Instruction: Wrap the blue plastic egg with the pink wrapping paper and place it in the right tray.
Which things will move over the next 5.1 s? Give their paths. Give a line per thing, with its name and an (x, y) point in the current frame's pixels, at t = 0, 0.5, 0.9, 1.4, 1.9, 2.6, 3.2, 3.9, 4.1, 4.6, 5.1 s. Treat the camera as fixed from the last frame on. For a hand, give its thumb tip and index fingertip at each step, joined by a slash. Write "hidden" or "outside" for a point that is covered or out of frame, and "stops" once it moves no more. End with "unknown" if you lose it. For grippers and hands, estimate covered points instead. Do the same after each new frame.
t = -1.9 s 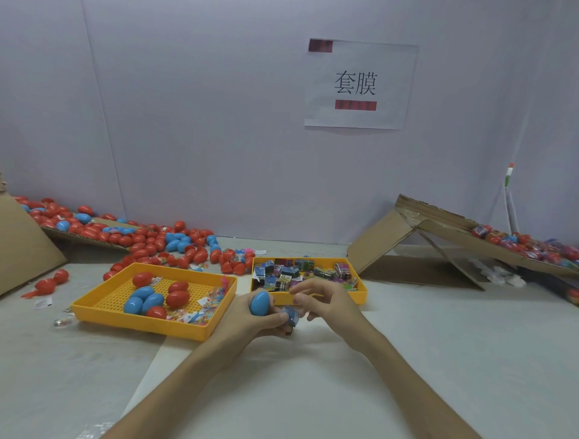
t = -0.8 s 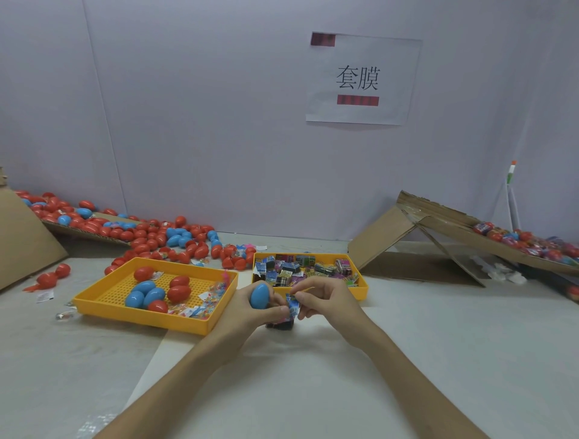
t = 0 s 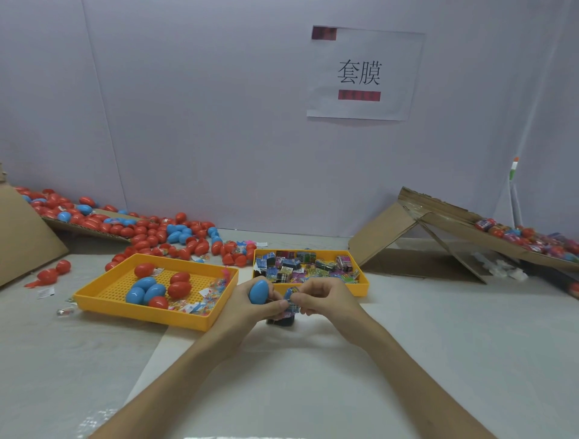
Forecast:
blue plastic egg: (259, 292) (257, 291) (259, 292) (252, 289) (250, 286) (261, 294) (267, 294) (259, 286) (253, 280) (275, 292) (279, 291)
blue printed wrapper sleeve: (291, 300) (291, 295) (287, 302) (275, 294) (282, 285) (280, 293) (283, 293) (286, 286) (311, 272) (291, 282) (289, 289)
left hand: (287, 303)/(274, 299) (289, 297)/(277, 296) (293, 306)/(279, 297) (286, 300)/(268, 293) (279, 295)/(265, 295) (279, 288)/(288, 294) (284, 291)/(292, 293) (278, 286)/(278, 292) (276, 285)/(270, 286) (285, 293)/(280, 286) (277, 284)/(283, 279)
right hand: (287, 297)/(295, 301) (294, 292)/(289, 289) (292, 295)/(290, 286) (286, 296)/(283, 299) (288, 292)/(288, 289) (290, 290)/(293, 290) (284, 298)/(285, 289) (290, 289)/(291, 285) (313, 275)/(315, 269) (296, 284)/(294, 281) (295, 288)/(291, 284)

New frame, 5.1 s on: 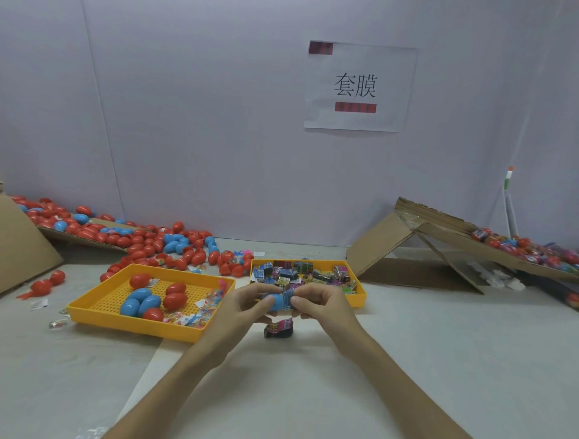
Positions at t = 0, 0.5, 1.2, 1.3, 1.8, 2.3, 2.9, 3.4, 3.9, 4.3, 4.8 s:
left hand: (274, 295)/(280, 290) (270, 293)/(273, 290) (281, 306)/(277, 290) (280, 310)/(277, 292) (281, 309)/(277, 293) (284, 303)/(286, 289) (279, 304)/(283, 290) (277, 305)/(283, 291) (273, 299)/(275, 287) (276, 303)/(277, 291) (279, 307)/(283, 293)

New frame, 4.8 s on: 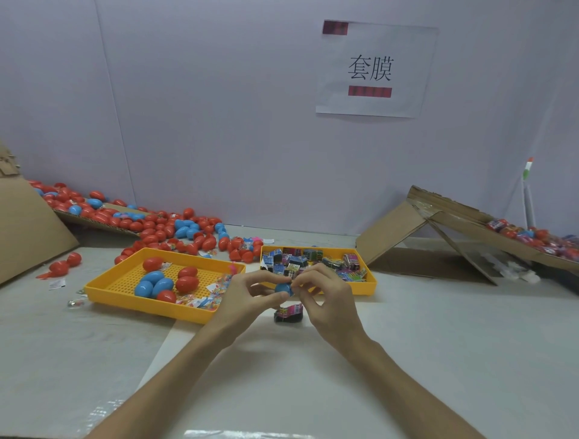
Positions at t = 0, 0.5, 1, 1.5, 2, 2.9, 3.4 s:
blue printed wrapper sleeve: (289, 289) (283, 273) (288, 273) (294, 279) (291, 278) (286, 274) (285, 273)
left hand: (290, 292)/(293, 279) (287, 287)/(280, 281) (285, 282)/(284, 274) (292, 287)/(290, 273) (288, 284)/(286, 274) (286, 275)/(299, 276) (285, 276)/(301, 274)
right hand: (296, 286)/(294, 283) (289, 290)/(289, 269) (291, 286)/(292, 269) (294, 283)/(296, 264) (297, 284)/(298, 268) (292, 290)/(295, 277) (295, 286)/(297, 271)

